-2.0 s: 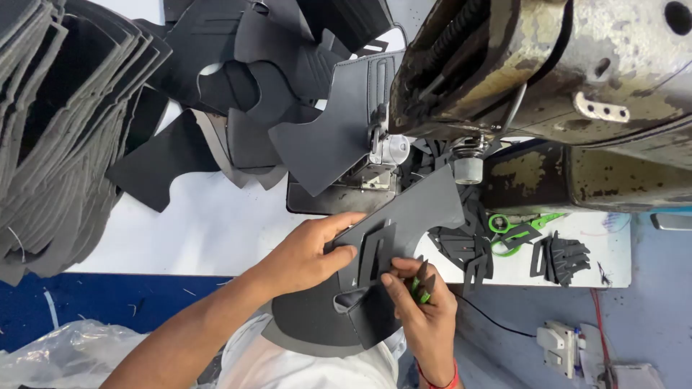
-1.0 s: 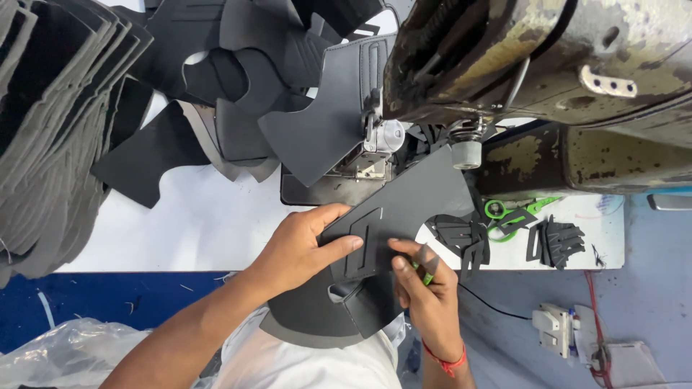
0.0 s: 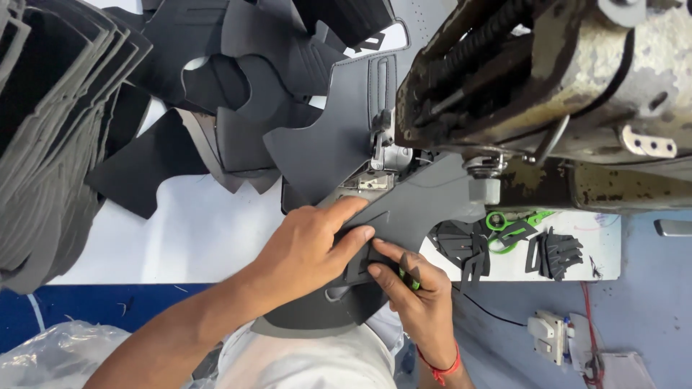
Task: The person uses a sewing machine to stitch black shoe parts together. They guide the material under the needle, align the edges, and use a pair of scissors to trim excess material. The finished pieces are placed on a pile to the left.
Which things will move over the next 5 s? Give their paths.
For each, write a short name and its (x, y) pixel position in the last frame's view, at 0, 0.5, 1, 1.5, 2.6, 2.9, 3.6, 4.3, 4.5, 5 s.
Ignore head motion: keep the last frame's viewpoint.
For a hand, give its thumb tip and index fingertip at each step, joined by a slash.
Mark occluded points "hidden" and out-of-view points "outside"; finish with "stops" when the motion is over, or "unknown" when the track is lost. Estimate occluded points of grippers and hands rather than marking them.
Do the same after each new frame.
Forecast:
green thread snips: (410, 274) (403, 235) (411, 206) (413, 202) (520, 320) (362, 321) (364, 294) hidden hidden hidden
black shoe upper with grey edge: (351, 259) (331, 225) (334, 206) (335, 196) (369, 155) (365, 152) stops
black shoe upper with grey edge: (322, 119) (322, 119) (322, 119) (322, 119) (322, 119) (322, 119) (263, 99) (217, 45) (215, 43) (217, 39)
black slotted strip: (365, 246) (347, 201) (347, 181) (354, 167) (342, 125) (342, 122) (341, 140) stops
left hand: (369, 233)/(363, 206) (357, 176)/(355, 169) (359, 149)/(354, 142) (373, 162)/(353, 131) (355, 152)/(323, 138) (348, 152)/(305, 147) (308, 73)/(314, 114) (257, 104)/(252, 73) stops
right hand: (374, 273)/(378, 247) (363, 230)/(368, 204) (370, 202)/(374, 179) (376, 197)/(399, 185) (482, 306)/(500, 303) (330, 328)/(335, 315) (340, 294)/(339, 292) (298, 170)/(295, 170) (286, 144)/(274, 148) (289, 141)/(270, 152)

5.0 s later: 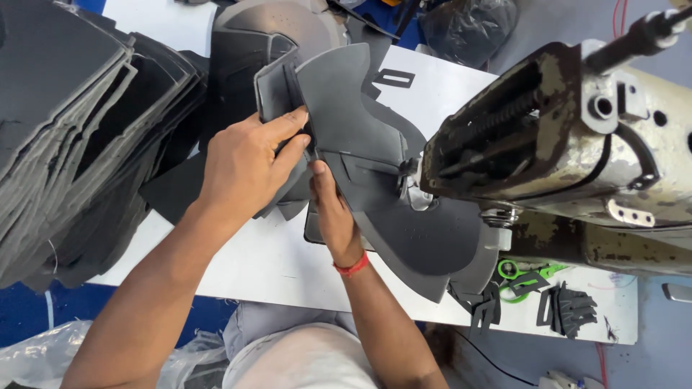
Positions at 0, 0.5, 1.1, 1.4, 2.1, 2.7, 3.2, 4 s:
green thread snips: hidden (317, 181) (345, 274) (347, 270) (428, 243) (431, 219) (436, 207) (435, 236)
black shoe upper with grey edge: (384, 182) (384, 182) (392, 194) (399, 193) (375, 195) (382, 178) (376, 170) (369, 214)
black shoe upper with grey edge: (276, 81) (280, 77) (286, 69) stops
black slotted strip: (370, 173) (370, 173) (372, 171) (380, 179) (376, 196) (384, 172) (387, 155) (388, 208)
left hand: (305, 138)/(305, 112) (303, 141)/(312, 113) (378, 124)/(384, 98) (413, 154)/(406, 134) (381, 214)/(374, 167) (392, 190)/(376, 137) (382, 142)/(364, 132) (370, 211)/(365, 168)
right hand: (322, 166)/(303, 173) (328, 158)/(303, 172) (325, 262)/(365, 219) (333, 261)/(357, 217) (406, 229)/(426, 200) (412, 202)/(419, 213) (421, 193)/(423, 193) (409, 229)/(426, 200)

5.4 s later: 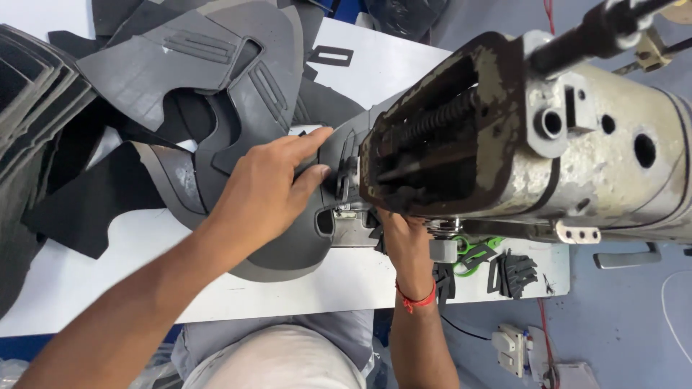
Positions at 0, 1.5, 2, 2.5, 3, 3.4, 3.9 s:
green thread snips: hidden (367, 280) (399, 240) hidden hidden hidden (496, 227)
black shoe upper with grey edge: (319, 200) (334, 202) (327, 197) (334, 168) (344, 107) (336, 108) (320, 145)
black slotted strip: (345, 162) (351, 220) (345, 217) (350, 167) (345, 123) (350, 120) (318, 184)
left hand: (324, 170)/(326, 128) (322, 208)/(322, 192) (318, 225)/(313, 164) (323, 186)/(323, 125) (312, 146)/(299, 96) (225, 230)/(224, 199) (362, 307)/(365, 284)
right hand: (396, 209)/(384, 188) (339, 273)/(345, 263) (379, 229)/(383, 221) (385, 205)/(381, 215) (413, 205)/(413, 191) (455, 155)/(464, 143) (476, 211)/(479, 206)

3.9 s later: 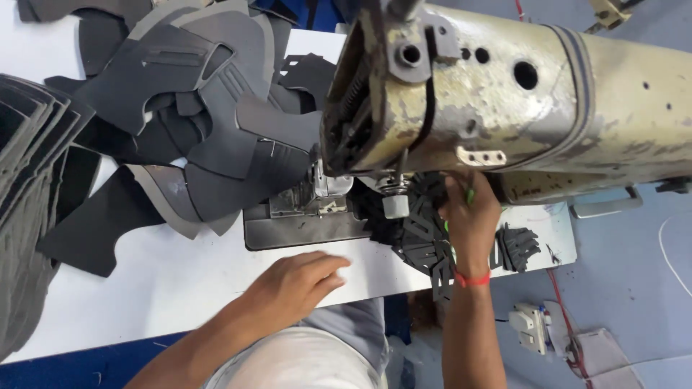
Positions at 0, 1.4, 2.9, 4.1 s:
green thread snips: (469, 192) (418, 257) (387, 303) (376, 291)
black slotted strip: hidden (383, 239) (336, 284) (332, 277)
right hand: (447, 180)/(451, 176) (383, 266)/(400, 229) (360, 301)/(365, 281) (350, 298)/(347, 275)

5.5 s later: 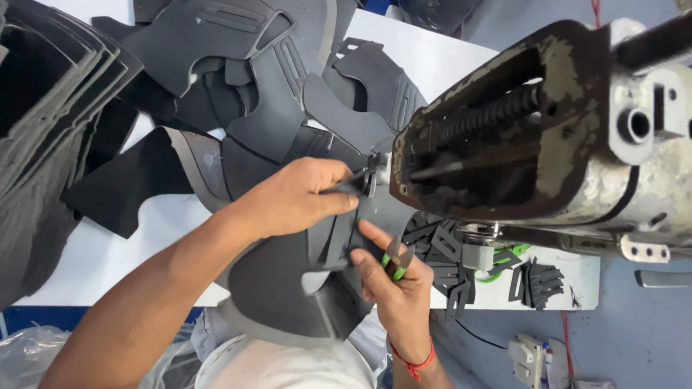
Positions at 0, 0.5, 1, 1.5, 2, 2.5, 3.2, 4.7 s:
green thread snips: (396, 260) (396, 250) (401, 239) (407, 230) (379, 370) (361, 336) (335, 308) (402, 281)
black shoe upper with grey edge: (341, 113) (341, 113) (341, 113) (341, 113) (341, 113) (341, 113) (243, 73) (216, 31)
black shoe upper with grey edge: (321, 246) (323, 243) (327, 227) (344, 199) (360, 191) (357, 184) (356, 199) (340, 216)
black slotted strip: (341, 232) (348, 221) (349, 202) (353, 170) (345, 163) (344, 152) (342, 169) (343, 210)
left hand: (353, 203)/(347, 203) (359, 217)/(345, 156) (360, 212)/(355, 148) (345, 196)/(348, 154) (350, 195)/(329, 138) (337, 181)/(301, 122) (283, 161)/(270, 94) (344, 245)/(342, 184)
right hand: (358, 256)/(363, 228) (363, 241)/(375, 228) (368, 231)/(391, 216) (388, 217)/(398, 214) (356, 363)/(361, 355) (334, 333)/(336, 326) (344, 313)/(316, 311) (381, 273)/(400, 235)

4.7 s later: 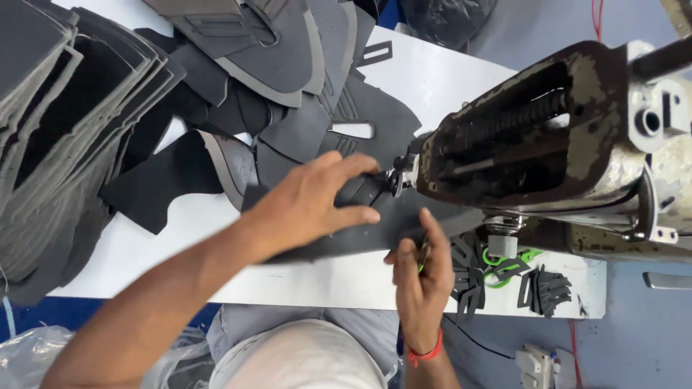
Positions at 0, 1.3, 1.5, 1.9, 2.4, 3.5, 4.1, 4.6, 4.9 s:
green thread snips: (423, 257) (431, 212) (464, 239) (418, 255) (436, 237) hidden (464, 236) stops
black shoe upper with grey edge: (362, 200) (371, 169) (364, 170) (353, 202) (359, 211) (358, 181) (382, 186) stops
black slotted strip: (368, 192) (384, 157) (368, 166) (389, 207) (386, 203) (395, 144) (404, 209) stops
left hand: (374, 218)/(371, 164) (382, 145)/(364, 118) (362, 175)/(353, 190) (382, 240)/(378, 207) (363, 220)/(357, 165) (385, 156)/(409, 107) (392, 227)/(379, 187) (385, 213)/(379, 190) (387, 204)/(377, 190)
right hand: (403, 251)/(421, 215) (410, 195)/(412, 193) (447, 217)/(455, 205) (393, 241)/(409, 205) (413, 226)/(426, 201) (461, 199)/(466, 184) (442, 230)/(447, 223) (437, 227)/(448, 208) (437, 224)/(447, 204)

